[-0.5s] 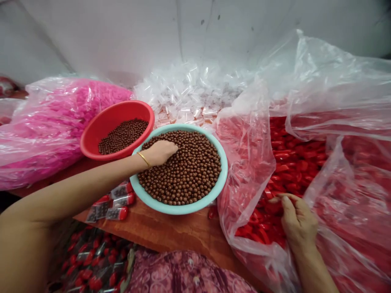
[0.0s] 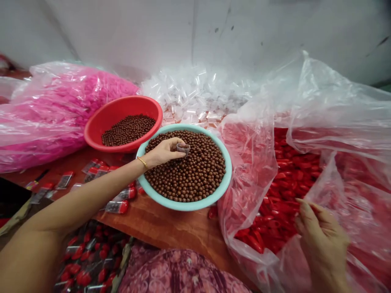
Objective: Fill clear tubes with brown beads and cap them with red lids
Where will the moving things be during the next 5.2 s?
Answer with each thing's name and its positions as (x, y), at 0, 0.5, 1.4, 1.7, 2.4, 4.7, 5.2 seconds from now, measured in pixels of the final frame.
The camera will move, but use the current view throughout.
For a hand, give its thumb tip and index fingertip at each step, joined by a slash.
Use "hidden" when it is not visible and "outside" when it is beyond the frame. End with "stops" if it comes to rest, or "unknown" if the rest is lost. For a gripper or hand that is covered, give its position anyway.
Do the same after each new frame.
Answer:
clear plastic tube: (183, 148) (179, 164) (168, 168) (164, 165) (169, 171) hidden hidden
red plastic lid: (249, 188) (217, 159) (181, 160) (181, 158) (177, 161) hidden hidden
left hand: (187, 156)/(186, 149) (185, 174)/(187, 167) (178, 174)/(176, 170) (172, 172)/(174, 170) (179, 177)/(177, 173) (181, 113)/(179, 116) unknown

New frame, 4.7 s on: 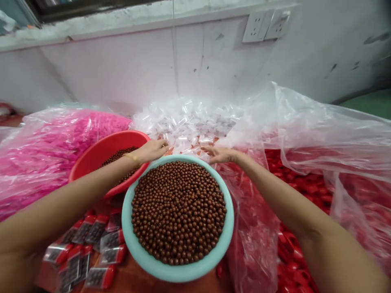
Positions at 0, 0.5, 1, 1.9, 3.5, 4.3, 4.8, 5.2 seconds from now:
bunch of empty clear tubes: hidden (189, 152) (192, 137) (175, 174) (170, 176) stops
clear plastic tube: hidden hidden hidden hidden hidden (175, 200) (167, 209) (162, 203)
red plastic lid: hidden hidden hidden hidden (296, 253) (331, 257) (286, 240) (268, 232)
right hand: (206, 165)/(198, 148) (192, 163)/(191, 143) (191, 145)/(191, 127) (178, 172)/(177, 162) (289, 247)/(285, 245) (313, 249)/(305, 242) (276, 242)/(272, 233) (263, 238)/(258, 232)

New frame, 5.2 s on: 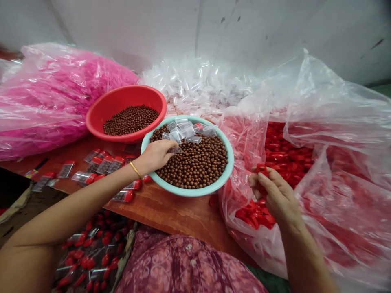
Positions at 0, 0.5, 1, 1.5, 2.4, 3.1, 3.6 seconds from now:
clear plastic tube: (175, 150) (188, 145) (181, 162) (178, 160) (180, 169) (177, 171) (179, 168)
red plastic lid: (262, 170) (243, 167) (196, 150) (183, 152) (185, 163) (182, 167) (187, 164)
left hand: (175, 154)/(179, 151) (192, 154)/(193, 147) (191, 169)/(191, 161) (190, 166)/(192, 158) (187, 177)/(186, 176) (187, 178)/(184, 177) (189, 175)/(185, 174)
right hand: (257, 173)/(253, 172) (245, 167)/(235, 165) (201, 153)/(194, 148) (188, 153)/(182, 152) (188, 169)/(192, 176) (188, 172)/(179, 158) (194, 131)/(179, 137)

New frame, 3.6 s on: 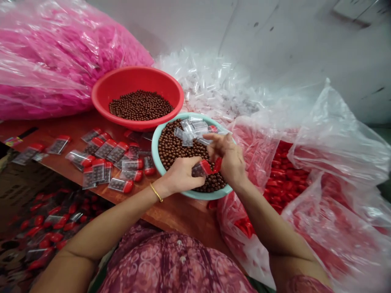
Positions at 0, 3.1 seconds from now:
clear plastic tube: (199, 169) (106, 164)
red plastic lid: (206, 167) (113, 172)
left hand: (201, 177)/(198, 175) (207, 167)/(209, 159)
right hand: (224, 133)/(199, 136) (229, 153)/(218, 142)

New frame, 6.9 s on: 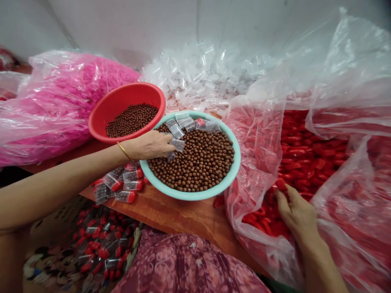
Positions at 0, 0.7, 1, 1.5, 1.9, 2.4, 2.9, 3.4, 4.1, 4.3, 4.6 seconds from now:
clear plastic tube: hidden (189, 149) (181, 145) (180, 161) (177, 159) (177, 162) (177, 165) (175, 175) hidden hidden hidden
red plastic lid: (280, 186) (308, 187) (292, 174) (192, 152) (189, 151) (183, 153) (182, 159) (182, 172) hidden hidden hidden
right hand: (276, 191)/(272, 186) (295, 190)/(290, 189) (280, 180)/(274, 175) (194, 158)/(192, 153) (188, 158)/(186, 150) (185, 158)/(177, 148) (184, 161)/(177, 153) (162, 149)/(154, 136) (268, 193)/(265, 188) (255, 201)/(255, 196) (257, 197)/(257, 191)

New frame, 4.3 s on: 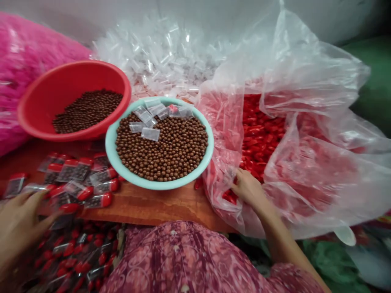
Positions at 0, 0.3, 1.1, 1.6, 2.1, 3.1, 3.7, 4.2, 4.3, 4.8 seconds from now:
clear plastic tube: (150, 134) (150, 136) (167, 135) (159, 141) (160, 147) (157, 143) (165, 134) (160, 150) (161, 149) (164, 152)
red plastic lid: hidden hidden (267, 168) (215, 132) (194, 127) (177, 127) (190, 125) (169, 127) (164, 131) (147, 141)
right hand: (227, 178)/(227, 173) (229, 174)/(228, 169) (253, 165)/(251, 166) (212, 142)/(206, 141) (190, 139)/(188, 135) (175, 134)/(174, 135) (186, 132)/(185, 131) (170, 132)/(163, 132) (164, 137)/(159, 135) (154, 149)/(145, 148)

